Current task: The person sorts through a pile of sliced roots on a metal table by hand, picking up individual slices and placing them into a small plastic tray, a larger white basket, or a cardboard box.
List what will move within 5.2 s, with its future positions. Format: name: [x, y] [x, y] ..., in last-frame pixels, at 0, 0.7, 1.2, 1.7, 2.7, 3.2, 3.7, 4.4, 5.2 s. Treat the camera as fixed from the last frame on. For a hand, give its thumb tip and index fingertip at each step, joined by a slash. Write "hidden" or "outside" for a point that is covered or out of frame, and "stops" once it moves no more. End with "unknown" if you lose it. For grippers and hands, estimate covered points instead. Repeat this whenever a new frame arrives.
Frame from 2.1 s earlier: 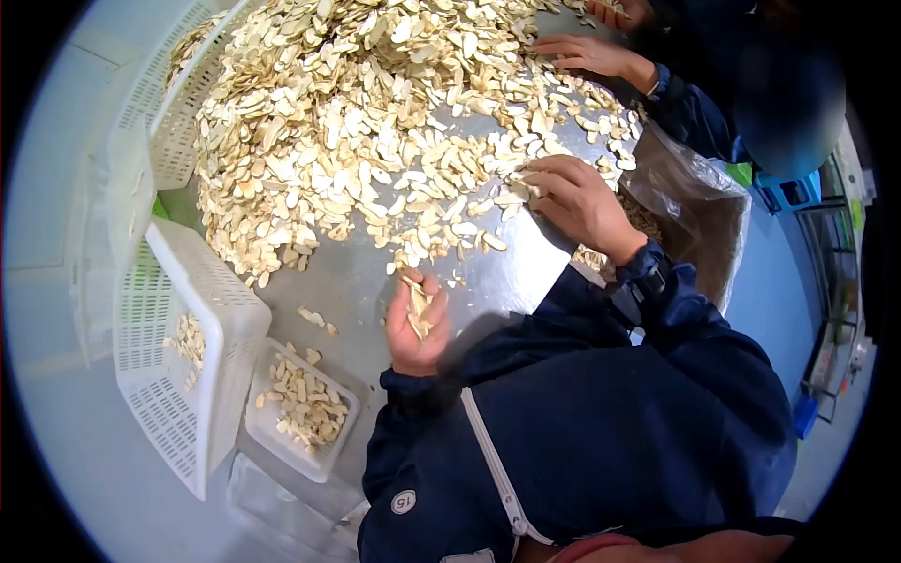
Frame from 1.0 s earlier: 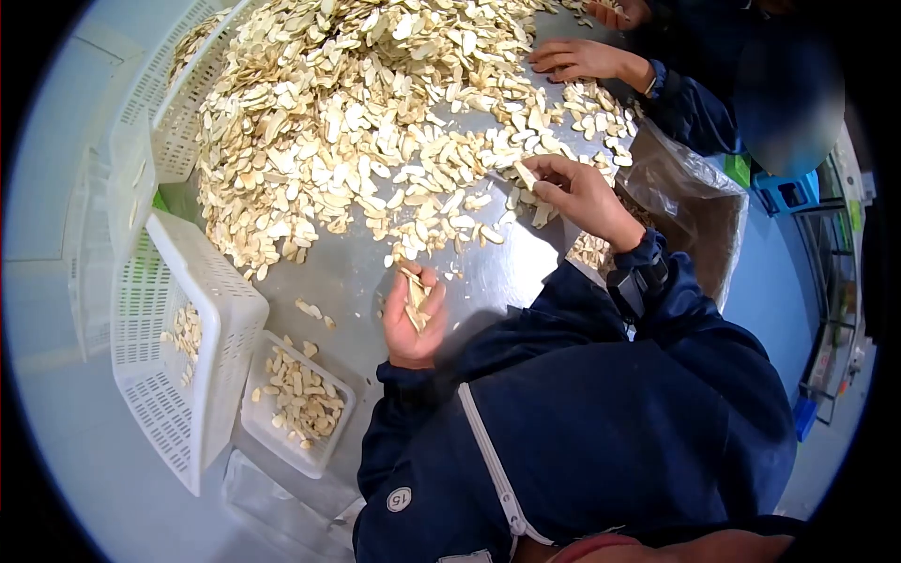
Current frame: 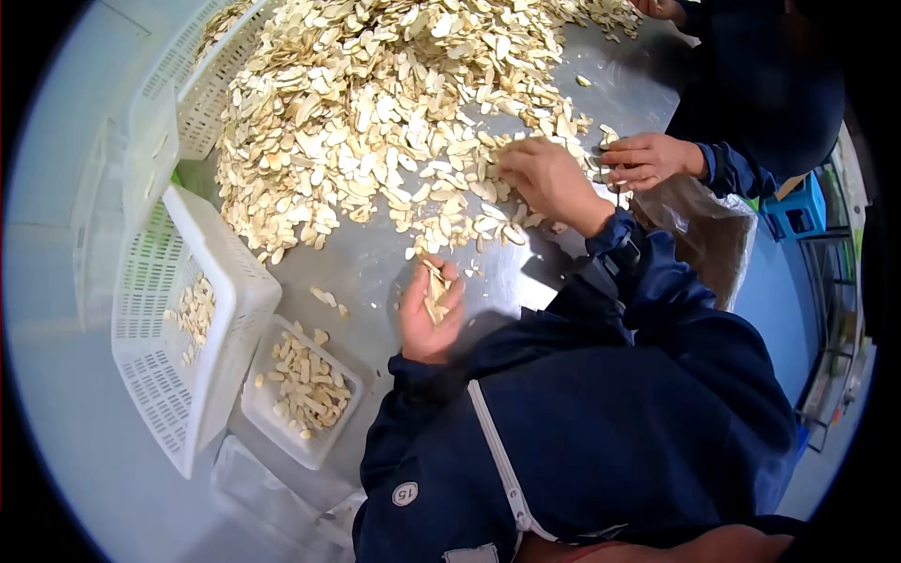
right hand: [511, 177]/[501, 166] [417, 215]/[416, 204] [503, 272]/[503, 267] [563, 200]/[556, 189] [504, 205]/[486, 187] [477, 168]/[452, 147] [498, 181]/[478, 167] [484, 201]/[480, 191] [501, 195]/[500, 184]

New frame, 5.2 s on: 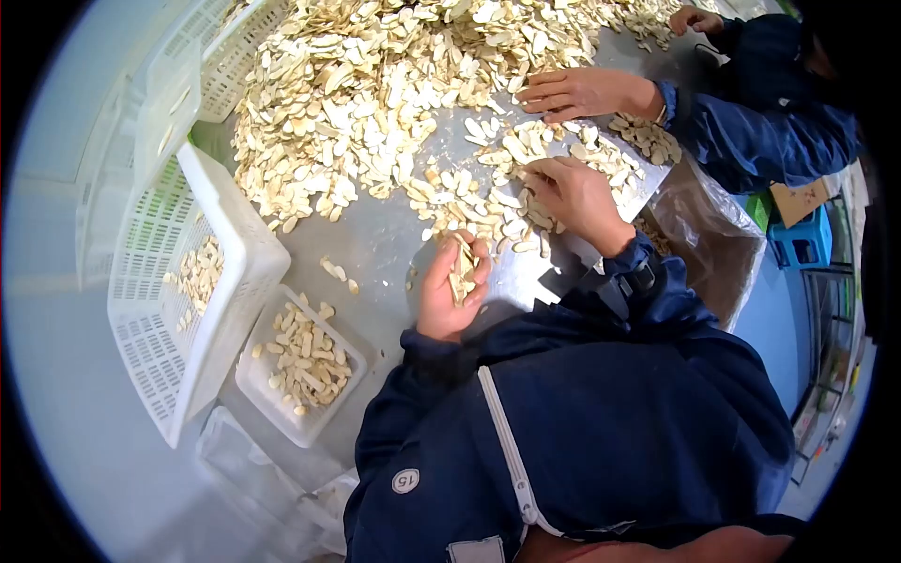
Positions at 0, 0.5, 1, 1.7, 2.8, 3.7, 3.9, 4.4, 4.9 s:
handful of long root slices: [462, 269] [463, 266] [459, 263] [167, 317] hidden hidden hidden hidden hidden
small bunch of white root slices: hidden hidden hidden hidden [454, 248] [470, 263] [466, 266] [455, 273] [457, 273]
left hand: [445, 242]/[467, 236] [445, 242]/[466, 236] [429, 237]/[464, 225] [157, 300]/[145, 271] [452, 250]/[465, 235] [446, 245]/[471, 236] [444, 247]/[464, 242] stops
right hand: [528, 184]/[527, 173] [527, 163]/[520, 143] [536, 169]/[537, 154] [534, 171]/[533, 161] [549, 182]/[532, 164] [531, 243]/[533, 235] [555, 173]/[552, 161] [576, 145]/[559, 125] [523, 166]/[521, 155]

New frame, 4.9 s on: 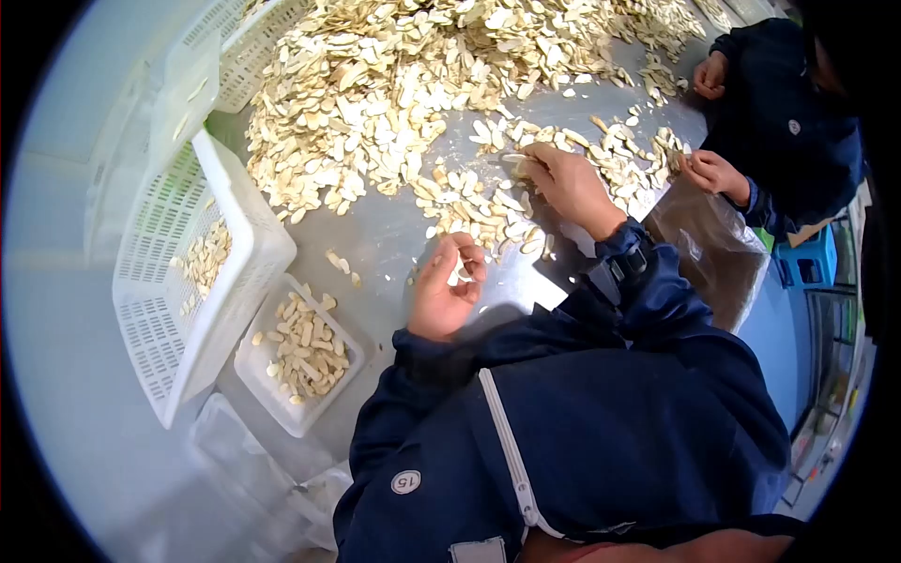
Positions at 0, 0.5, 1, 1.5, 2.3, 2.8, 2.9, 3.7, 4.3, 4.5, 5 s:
left hand: [444, 244]/[465, 239] [443, 241]/[474, 230] [461, 259]/[463, 236] [438, 244]/[458, 241] [419, 241]/[458, 239] [425, 242]/[459, 242] stops
right hand: [528, 170]/[527, 159] [520, 209]/[502, 195] [550, 212]/[540, 196] [539, 188]/[531, 169] [554, 206]/[544, 188] [537, 235]/[548, 228] [545, 219]/[549, 211] [519, 182]/[508, 169] [472, 188]/[461, 171] [490, 191]/[481, 177] [506, 204]/[502, 190]

